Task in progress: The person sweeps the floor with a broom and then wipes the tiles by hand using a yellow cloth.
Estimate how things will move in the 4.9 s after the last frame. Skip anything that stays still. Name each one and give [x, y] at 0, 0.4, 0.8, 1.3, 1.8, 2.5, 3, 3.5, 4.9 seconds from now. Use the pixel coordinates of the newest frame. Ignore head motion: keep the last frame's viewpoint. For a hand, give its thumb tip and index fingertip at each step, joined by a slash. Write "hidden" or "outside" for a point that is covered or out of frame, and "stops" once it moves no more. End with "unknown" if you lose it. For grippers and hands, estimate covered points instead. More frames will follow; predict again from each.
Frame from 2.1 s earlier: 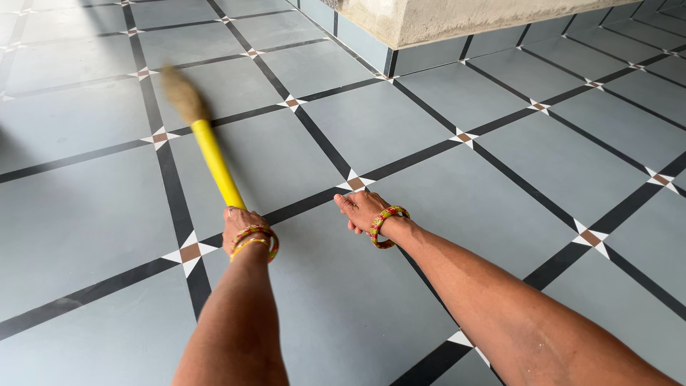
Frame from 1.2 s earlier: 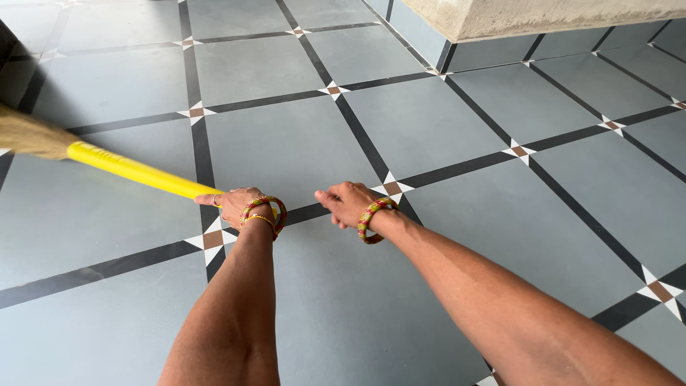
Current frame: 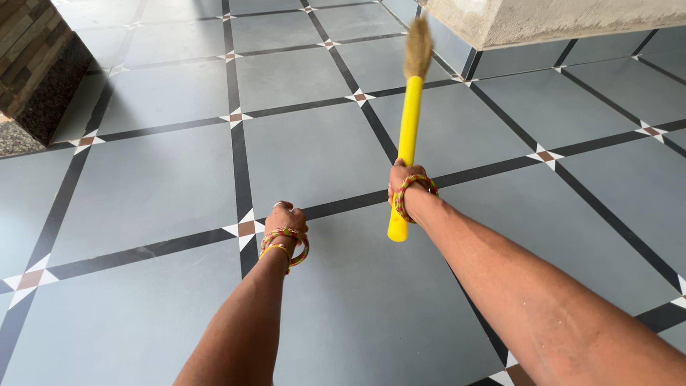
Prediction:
grass broom with yellow handle: [412, 105] [325, 120] [331, 100] [422, 129] [244, 200] [408, 97] [394, 131] [348, 113] [366, 115]
left hand: [294, 210]/[293, 207] [302, 226]/[305, 232] [330, 240]/[333, 239] [315, 238]/[316, 242] [308, 220]/[301, 228] [359, 217]/[356, 224] [382, 196]/[374, 211] [376, 156]/[367, 179] [365, 155]/[353, 153]
right hand: [398, 158]/[394, 179] [362, 167]/[375, 182] [417, 147]/[438, 147] [440, 192]/[452, 209] [381, 217]/[398, 202] [446, 166]/[460, 186] [435, 190]/[444, 209] [429, 187]/[449, 192] [384, 179]/[387, 197]

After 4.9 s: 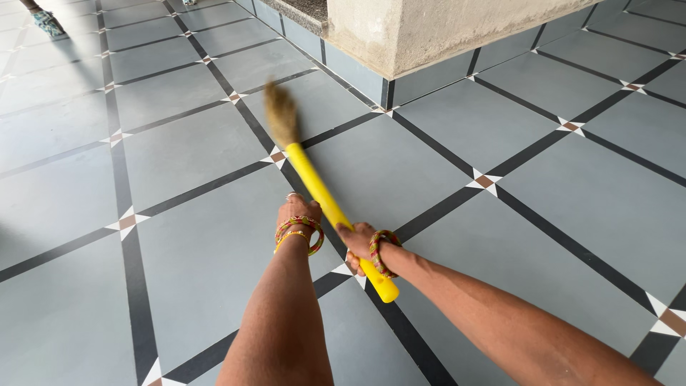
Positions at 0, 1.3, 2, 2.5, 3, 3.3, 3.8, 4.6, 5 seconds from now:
grass broom with yellow handle: [302, 165] [357, 160] [442, 155] [457, 182] [526, 170] [528, 174] [490, 201] [570, 174] [491, 197]
left hand: [312, 204]/[301, 204] [328, 243]/[314, 223] [394, 232]/[389, 224] [453, 250]/[443, 234] [470, 245]/[460, 232] [422, 244]/[423, 228] [428, 256]/[414, 220] [422, 267]/[407, 224] [415, 262]/[396, 222]
right hand: [338, 225]/[345, 242] [393, 216]/[411, 239] [515, 216]/[543, 234] [585, 241]/[617, 249] [633, 249]/[678, 280] [620, 254]/[659, 280] [617, 303]/[651, 327] [621, 257]/[642, 293] [624, 296]/[661, 311]

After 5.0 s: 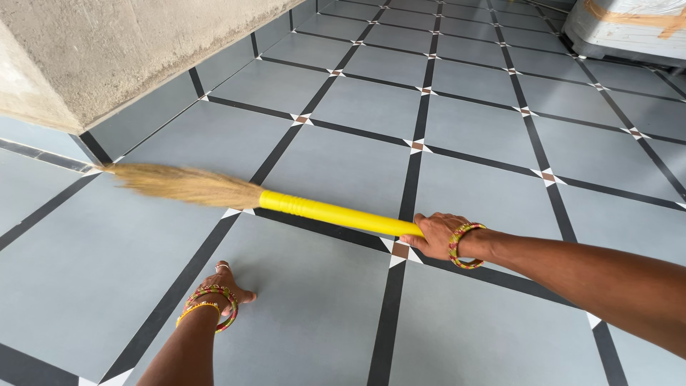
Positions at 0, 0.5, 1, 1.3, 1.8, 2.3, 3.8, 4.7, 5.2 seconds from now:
grass broom with yellow handle: [286, 204] [346, 161] [316, 179] [300, 168] [256, 172] [365, 165] [400, 176] [467, 195] [470, 199]
left hand: [253, 298]/[218, 266] [298, 230]/[300, 254] [325, 253]/[328, 268] [303, 245]/[295, 252] [284, 222]/[276, 227] [338, 236]/[328, 224] [415, 249]/[390, 237] [482, 321]/[445, 274] [491, 312]/[463, 260]
right hand: [403, 239]/[427, 237] [354, 220]/[360, 227] [336, 255]/[340, 261] [350, 234]/[356, 242] [321, 241]/[331, 265] [358, 217]/[378, 234] [483, 259]/[499, 261] [556, 317]/[573, 310] [575, 316]/[592, 308]

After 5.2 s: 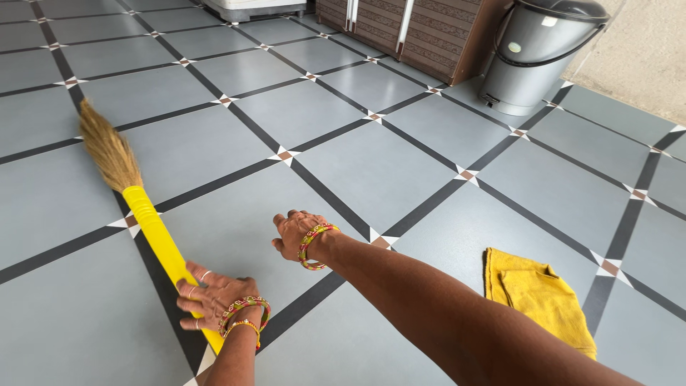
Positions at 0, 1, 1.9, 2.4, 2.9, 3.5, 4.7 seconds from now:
grass broom with yellow handle: [145, 211] hidden hidden hidden hidden hidden [198, 277]
yellow cloth: [537, 300] [537, 300] [537, 300] [537, 300] [531, 309] [392, 250] [272, 194]
left hand: [240, 285]/[184, 267] [371, 241]/[345, 224] [448, 258]/[417, 235] [484, 270]/[448, 247] [469, 285]/[457, 283] [353, 256]/[341, 261] [247, 204]/[239, 174]
right hand: [277, 244]/[286, 228] [395, 231]/[401, 215] [470, 244]/[478, 230] [490, 257]/[498, 241] [502, 263]/[512, 251] [410, 235]/[414, 219] [314, 187]/[324, 194]

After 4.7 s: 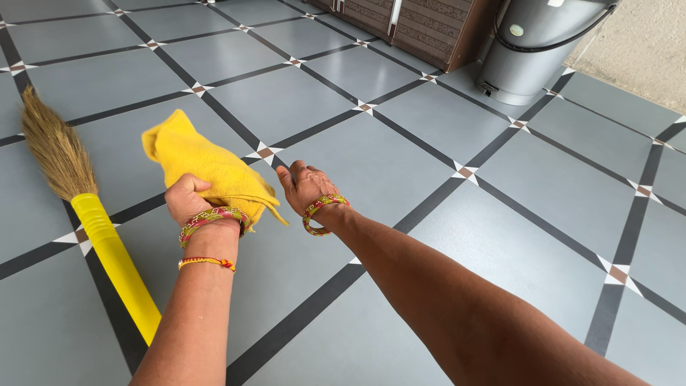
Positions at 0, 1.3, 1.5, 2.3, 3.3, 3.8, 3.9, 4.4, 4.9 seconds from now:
grass broom with yellow handle: [99, 226] [99, 226] [99, 226] [74, 233] [77, 201] outside outside outside outside
yellow cloth: [208, 169] [240, 207] [232, 195] [239, 252] [232, 265] [167, 260] [183, 234] [62, 264] [97, 228]
left hand: [203, 182]/[197, 152] [179, 192]/[176, 197] [154, 214]/[144, 215] [145, 297]/[102, 278] [189, 251]/[187, 258] [64, 320]/[61, 344] [46, 341]/[31, 365] outside outside
right hand: [279, 167]/[293, 175] [238, 167]/[237, 179] [215, 166]/[226, 172] [241, 283]/[226, 251] [242, 270]/[255, 233] [201, 279]/[174, 252] [216, 248]/[198, 214] [82, 284]/[56, 259] [138, 234]/[115, 214]

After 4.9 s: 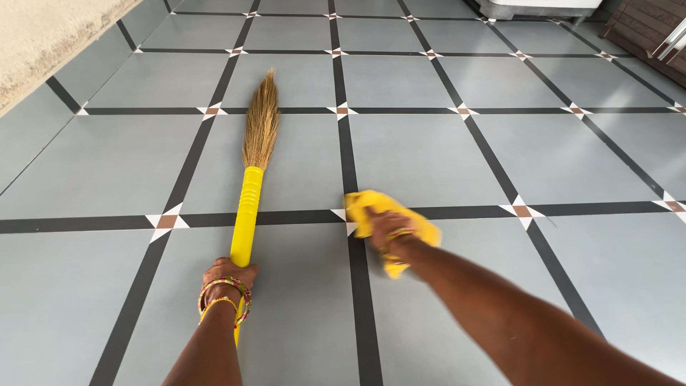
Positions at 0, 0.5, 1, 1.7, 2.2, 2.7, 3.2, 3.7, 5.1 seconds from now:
grass broom with yellow handle: [250, 193] [237, 196] [234, 185] [230, 175] [247, 150] [224, 156] [189, 162] [238, 182] [289, 147]
yellow cloth: [390, 228] [359, 239] [346, 233] [396, 209] [310, 204] [392, 183] [376, 231] [428, 262] [398, 230]
left hand: [251, 272]/[235, 274] [242, 264]/[227, 276] [234, 255]/[214, 264] [231, 246]/[215, 252] [247, 218]/[230, 228] [221, 226]/[204, 236] [181, 251]/[160, 252] [227, 266]/[217, 268] [287, 215]/[284, 220]
right hand: [379, 230]/[369, 202] [342, 236]/[345, 223] [339, 243]/[321, 215] [382, 205]/[380, 185] [298, 215]/[286, 190] [380, 179]/[376, 158] [362, 228]/[360, 198] [416, 252]/[420, 221] [391, 239]/[375, 211]

